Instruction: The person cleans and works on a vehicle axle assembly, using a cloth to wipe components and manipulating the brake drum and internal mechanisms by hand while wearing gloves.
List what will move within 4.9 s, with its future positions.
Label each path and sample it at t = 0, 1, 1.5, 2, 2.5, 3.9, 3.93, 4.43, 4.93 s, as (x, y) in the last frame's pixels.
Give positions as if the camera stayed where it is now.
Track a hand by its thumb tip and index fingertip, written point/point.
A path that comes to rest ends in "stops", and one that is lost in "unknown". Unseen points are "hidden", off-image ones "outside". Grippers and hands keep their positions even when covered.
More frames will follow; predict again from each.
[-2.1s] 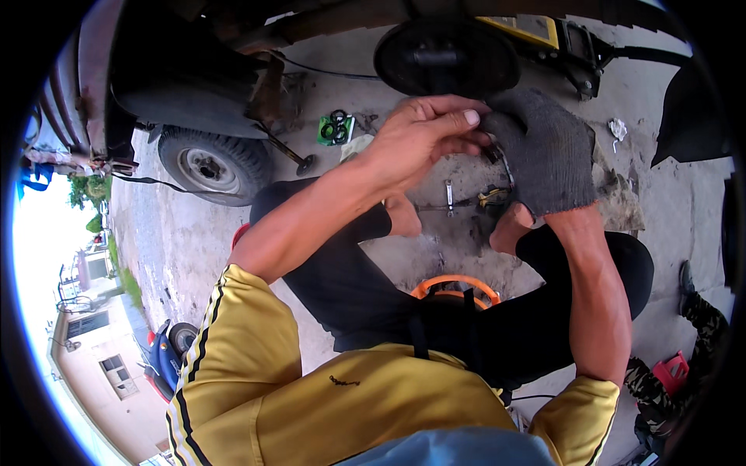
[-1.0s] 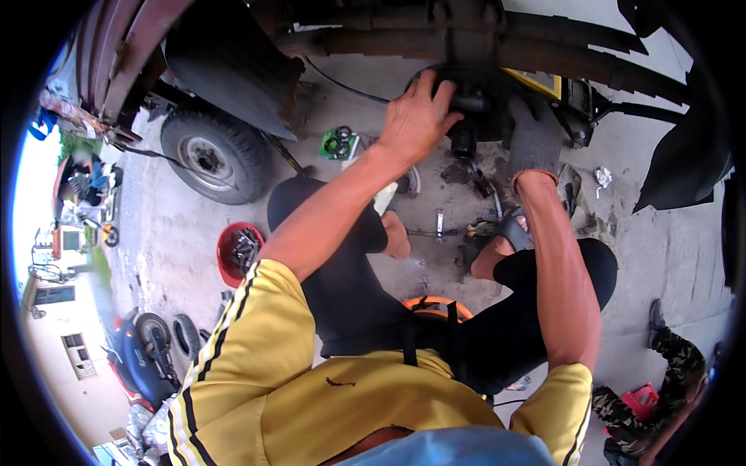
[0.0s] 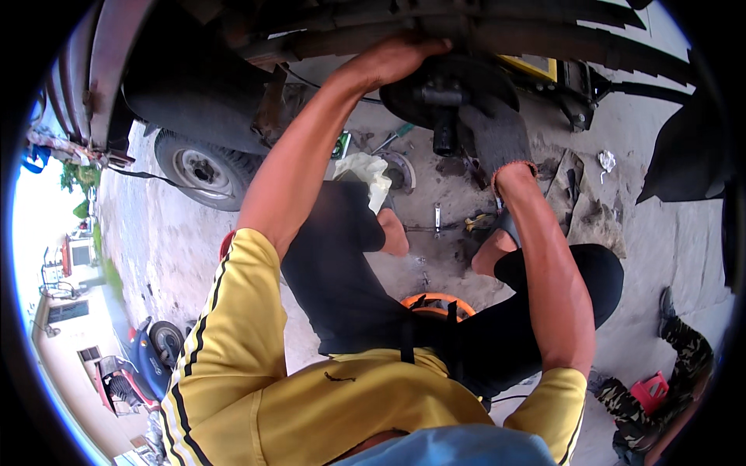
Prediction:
left hand: (449, 48)/(437, 46) (445, 43)/(440, 54) (441, 43)/(439, 42) (457, 41)/(454, 51) (460, 46)/(453, 53) (433, 42)/(434, 44) (435, 42)/(436, 44) (440, 44)/(439, 51) (426, 52)/(435, 63)
right hand: (468, 109)/(471, 105) (463, 114)/(468, 108) (475, 119)/(477, 116) (503, 88)/(504, 86) (493, 43)/(498, 31) (449, 39)/(445, 27) (450, 41)/(446, 28) (496, 82)/(495, 65) (517, 86)/(515, 74)

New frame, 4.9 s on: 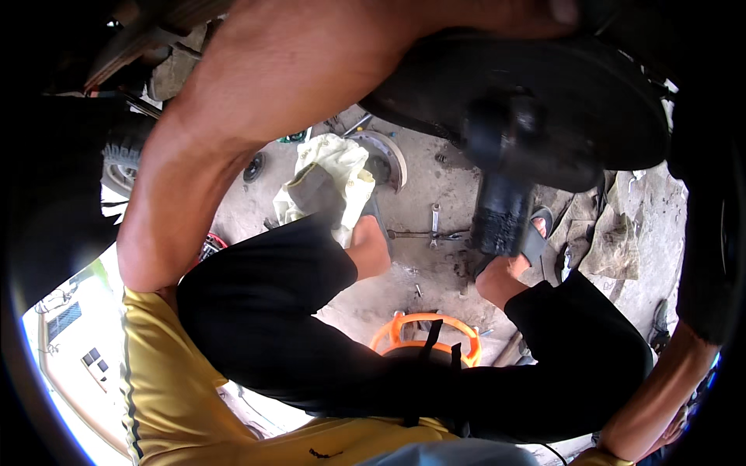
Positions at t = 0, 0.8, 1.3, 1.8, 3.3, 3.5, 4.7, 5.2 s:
left hand: (520, 6)/(520, 38) outside/(560, 63) (488, 15)/(521, 89) (511, 36)/(536, 89) (470, 33)/(517, 63) (496, 58)/(539, 90) (491, 78)/(522, 91) (523, 89)/(544, 105)
right hand: (680, 186)/(671, 136) (679, 153)/(663, 119) (686, 146)/(664, 113) (679, 149)/(659, 109) (682, 197)/(659, 153) (670, 197)/(653, 157) (684, 247)/(696, 242) (664, 214)/(666, 199)

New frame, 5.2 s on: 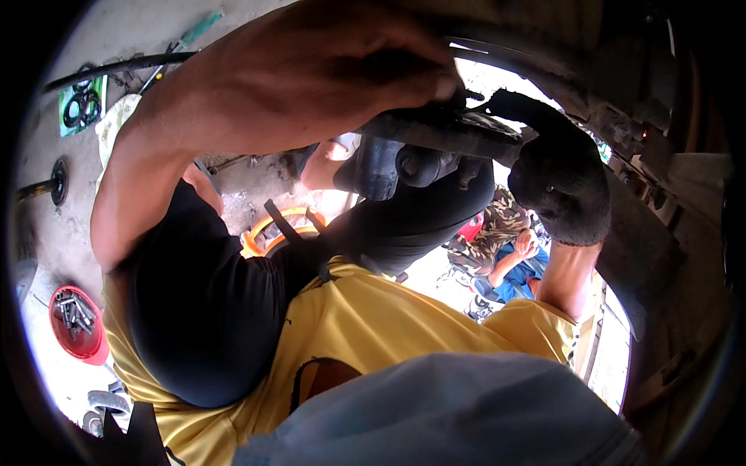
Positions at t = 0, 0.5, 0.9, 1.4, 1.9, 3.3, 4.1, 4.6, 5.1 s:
left hand: (441, 96)/(438, 89) (451, 92)/(452, 103) (428, 90)/(419, 103) (450, 94)/(441, 105) (469, 111)/(448, 130) (467, 109)/(454, 133) (472, 86)/(467, 117) (470, 104)/(436, 121) (445, 112)/(441, 119)
right hand: (508, 160)/(510, 150) (512, 167)/(510, 146) (521, 168)/(518, 135) (516, 159)/(512, 123) (528, 156)/(513, 115) (514, 166)/(488, 124) (544, 122)/(525, 101) (515, 111)/(492, 105) (505, 96)/(493, 73)

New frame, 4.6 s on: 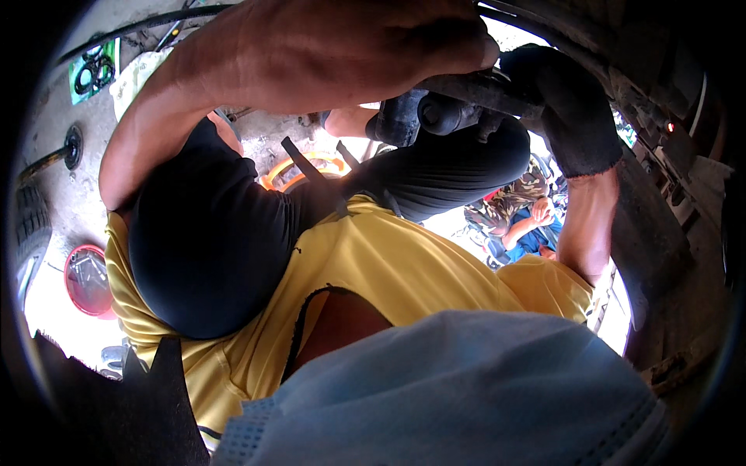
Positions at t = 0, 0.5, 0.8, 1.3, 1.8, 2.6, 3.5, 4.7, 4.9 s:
left hand: (492, 53)/(459, 68) (468, 59)/(465, 67) (445, 69)/(468, 46) (463, 62)/(452, 60) (463, 22)/(435, 46) (485, 43)/(462, 60) (503, 54)/(471, 76) (510, 94)/(524, 59) (511, 101)/(526, 64)
right hand: (540, 71)/(517, 62) (531, 55)/(519, 32) (528, 60)/(512, 30) (523, 57)/(510, 42) unknown

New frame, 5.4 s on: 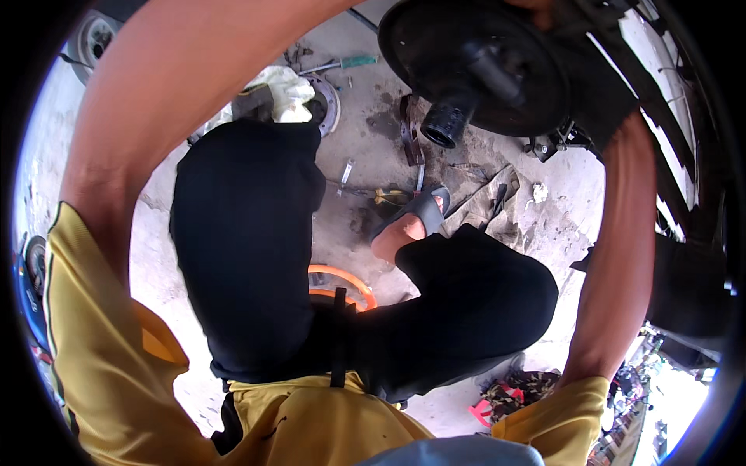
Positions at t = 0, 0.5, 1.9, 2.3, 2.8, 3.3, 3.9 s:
left hand: (527, 48)/(516, 43) (514, 18)/(501, 21) (508, 2)/(496, 15) (517, 9)/(506, 19) (496, 6)/(486, 13) (488, 3)/(476, 14) (486, 10)/(476, 20)
right hand: (544, 79)/(533, 67) (522, 35)/(507, 40) (506, 37)/(510, 33) (504, 36)/(510, 28) (495, 29)/(499, 19) (527, 16)/(547, 3) (551, 101)/(540, 92)

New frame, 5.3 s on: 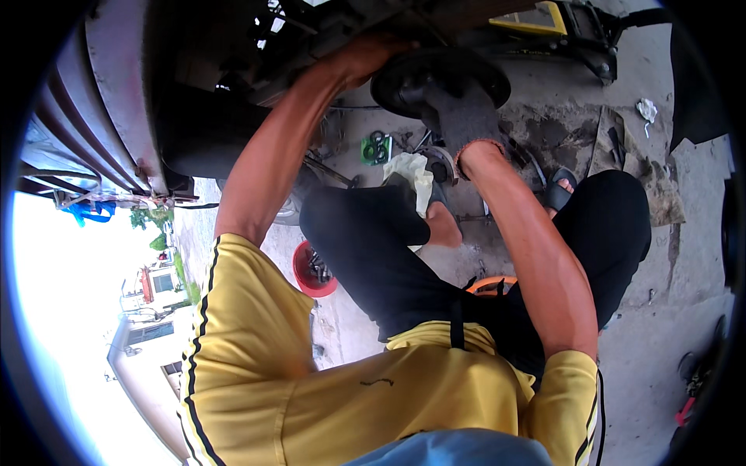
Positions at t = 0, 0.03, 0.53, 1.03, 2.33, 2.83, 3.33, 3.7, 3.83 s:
left hand: (416, 46)/(421, 44) (417, 46)/(423, 44) (406, 42)/(418, 43) (383, 42)/(384, 35) (396, 28)/(399, 25) (411, 24)/(403, 23) (420, 27)/(423, 29) (421, 34)/(429, 35) (422, 37)/(428, 36)
right hand: (432, 88)/(439, 85) (430, 86)/(436, 84) (425, 86)/(431, 79) (434, 81)/(448, 71) (428, 204)/(433, 196) (461, 209)/(457, 185) (489, 111)/(496, 85) (438, 15)/outside (434, 24)/(439, 7)

